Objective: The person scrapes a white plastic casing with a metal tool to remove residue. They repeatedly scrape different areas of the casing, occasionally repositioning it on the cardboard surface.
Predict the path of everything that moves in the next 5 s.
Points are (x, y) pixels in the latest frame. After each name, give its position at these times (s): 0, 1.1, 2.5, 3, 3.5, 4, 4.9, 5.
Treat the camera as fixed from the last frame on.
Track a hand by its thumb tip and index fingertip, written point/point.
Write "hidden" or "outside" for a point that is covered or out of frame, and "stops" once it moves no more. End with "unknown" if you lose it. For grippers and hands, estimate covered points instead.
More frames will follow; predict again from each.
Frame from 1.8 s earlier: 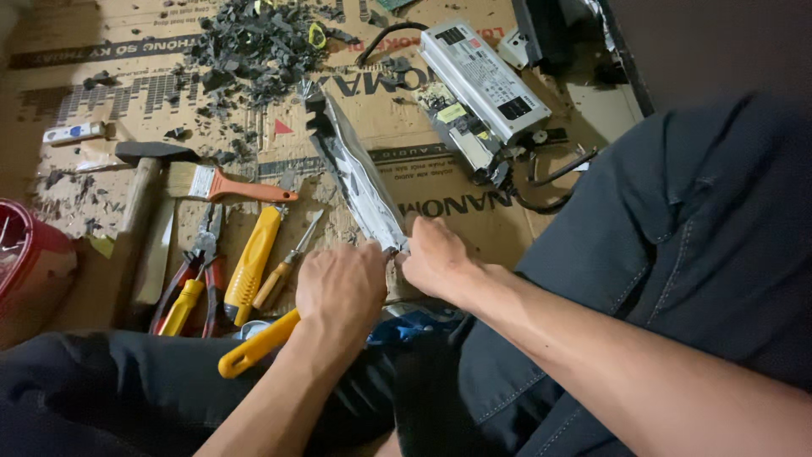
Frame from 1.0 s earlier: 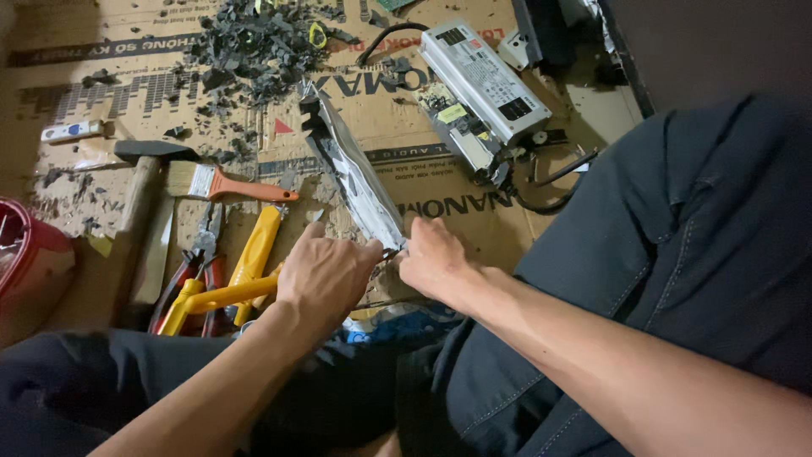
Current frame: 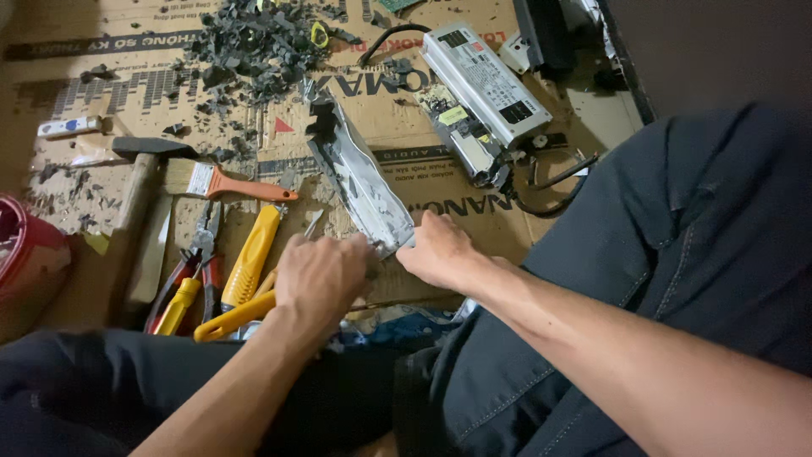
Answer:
white plastic casing: (359, 178) (357, 196) stops
yellow-handled metal scraper: (256, 308) (282, 215) (287, 214) (284, 220) (288, 231) (270, 231) (274, 255) (280, 252)
left hand: (359, 274)/(354, 276) (365, 252)/(375, 256) (373, 253)/(382, 259) (371, 250)/(379, 261) (384, 254)/(389, 257) (363, 248)/(368, 255) (368, 260)/(375, 262) (373, 264)/(382, 265)
right hand: (405, 264)/(419, 247) (432, 255)/(441, 227) (429, 248)/(441, 225) (431, 256)/(443, 228) (432, 249)/(441, 229) (428, 256)/(440, 232) stops

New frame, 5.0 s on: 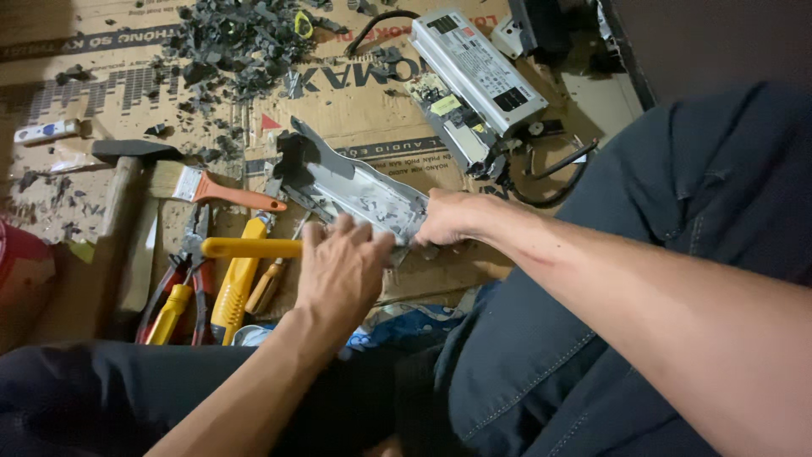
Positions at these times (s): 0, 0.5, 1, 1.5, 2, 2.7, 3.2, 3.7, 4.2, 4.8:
yellow-handled metal scraper: (277, 249) (284, 239) (266, 264) (257, 278) (250, 261) (251, 255) (244, 248) (241, 247) (262, 265) (213, 316)
left hand: (373, 259)/(382, 260) (370, 257)/(384, 265) (362, 267)/(368, 260) (352, 266)/(358, 263) (346, 256)/(352, 248) (345, 250)/(349, 253) (330, 246)/(342, 246) (346, 245)/(345, 245) (358, 249)/(363, 246) (352, 256)/(334, 283)

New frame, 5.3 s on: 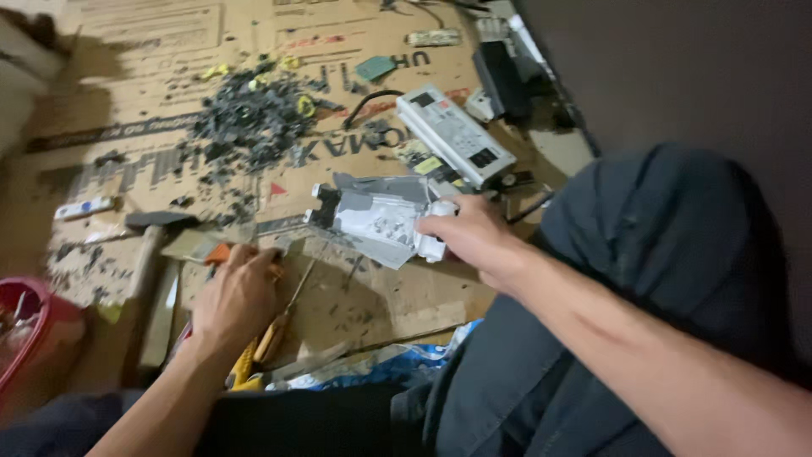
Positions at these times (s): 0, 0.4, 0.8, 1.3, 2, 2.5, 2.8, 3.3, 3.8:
white plastic casing: (378, 220) (370, 240) (372, 244) (364, 254) stops
orange-handled paintbrush: (221, 251) (252, 201) (337, 282) (287, 273) (288, 284) (197, 272) (286, 279) (258, 275) (287, 284)
left hand: (275, 285)/(276, 259) (272, 205)/(262, 217) (330, 268)/(332, 272) (298, 264)/(294, 277) (314, 270)/(303, 291) (207, 249)/(223, 267) (304, 269)/(301, 278) (282, 254)/(288, 250) (312, 327)/(312, 311)
right hand: (417, 230)/(432, 216) (413, 268)/(421, 258) (423, 267)/(422, 245) (407, 280)/(418, 250) (414, 281)/(419, 266) (416, 279)/(423, 258) (415, 292)/(419, 260) (405, 306)/(408, 292) (412, 271)/(422, 264)

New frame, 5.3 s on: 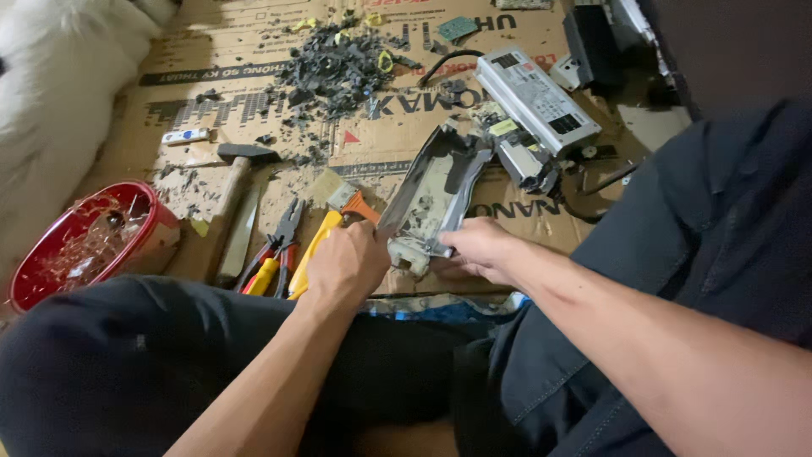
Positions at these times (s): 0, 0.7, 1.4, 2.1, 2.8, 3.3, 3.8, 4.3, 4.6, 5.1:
white plastic casing: (435, 197) (453, 215) (430, 238) (415, 245) (407, 248) (435, 246) (429, 239) stops
yellow-handled metal scraper: (383, 230) (376, 225) (385, 225) (266, 250) (262, 257) (271, 243) (266, 250) (270, 247) stops
left hand: (383, 233)/(376, 249) (370, 233)/(366, 242) (378, 229)/(370, 247) (346, 218)/(336, 232) (341, 231)/(329, 244) (363, 225)/(351, 247) (357, 241)/(350, 252) stops
right hand: (442, 236)/(458, 229) (385, 244)/(399, 256) (449, 274)/(439, 207) (427, 286)/(425, 237) (405, 286)/(421, 231) (456, 281)/(430, 205) (453, 265)/(429, 208) stops

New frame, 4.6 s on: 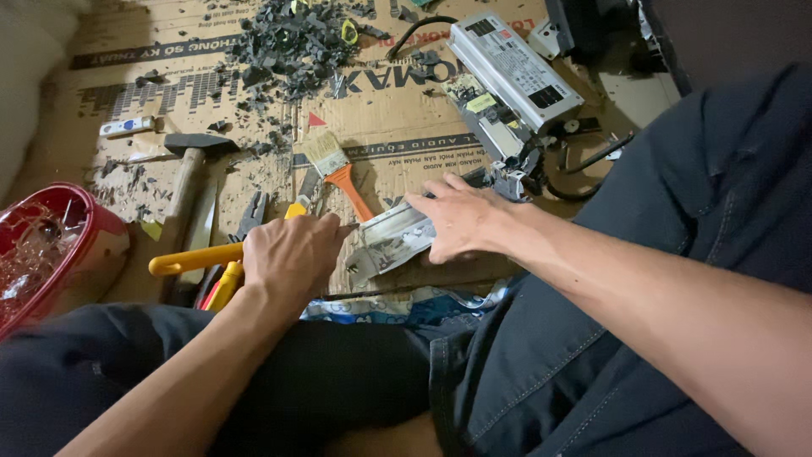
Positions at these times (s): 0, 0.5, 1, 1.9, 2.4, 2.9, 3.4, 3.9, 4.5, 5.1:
yellow-handled metal scraper: (222, 255) (223, 258) (224, 259) (233, 259) (253, 232) (236, 250) (254, 257) (253, 257) (253, 262) (261, 277)
left hand: (330, 230)/(323, 246) (329, 235)/(320, 250) (336, 238)/(324, 249) (333, 241)/(333, 252) (332, 243)/(337, 259) (319, 248)/(324, 258) (366, 229)/(355, 241) (356, 233)/(355, 244) (349, 249)/(349, 259) (360, 226)/(348, 239)
right hand: (434, 257)/(406, 198) (434, 256)/(405, 197) (434, 257)/(407, 197) (432, 258)/(406, 199) (443, 244)/(407, 205) (436, 251)/(408, 202) (431, 256)/(406, 202) (430, 253)/(407, 201) (430, 255)/(406, 203) (438, 250)/(410, 205)

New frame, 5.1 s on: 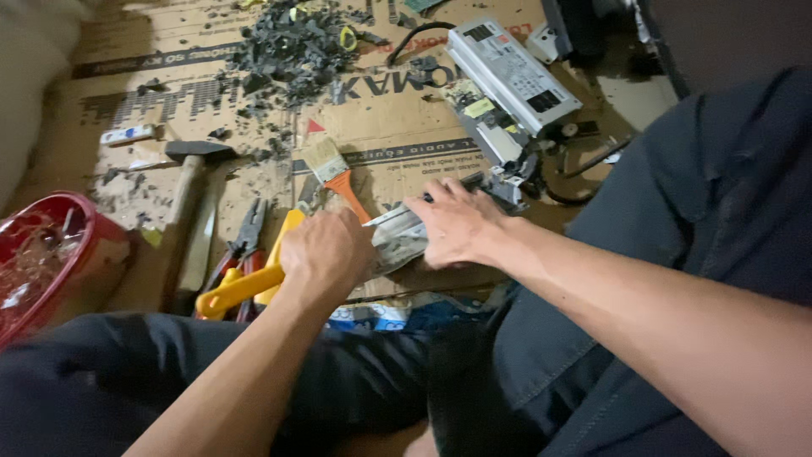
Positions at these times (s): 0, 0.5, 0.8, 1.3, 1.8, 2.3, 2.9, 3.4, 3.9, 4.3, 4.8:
white plastic casing: (409, 228) (409, 231) (406, 230) (411, 230) (428, 218) (419, 203) (399, 202) (397, 202) (394, 203) stops
yellow-handled metal scraper: (260, 282) (254, 275) (250, 283) (278, 290) (241, 289) (234, 284) (273, 276) (284, 276) (281, 251) (272, 254) (271, 258)
left hand: (360, 231)/(348, 244) (351, 240)/(343, 254) (361, 231)/(345, 249) (393, 227)/(362, 242) (350, 241)/(334, 257) (359, 240)/(340, 257) (371, 264)/(363, 282) (390, 259)/(374, 273) (375, 257)/(364, 265) (384, 256)/(365, 259) (369, 258)/(353, 268)
right hand: (437, 254)/(410, 210) (434, 258)/(413, 212) (432, 257)/(410, 210) (444, 244)/(411, 212) (404, 255)/(435, 262) (435, 216)/(446, 204) (445, 229)/(435, 201) (440, 230)/(432, 201) (438, 231)/(431, 203) (430, 228)/(423, 197) (429, 229)/(422, 199)

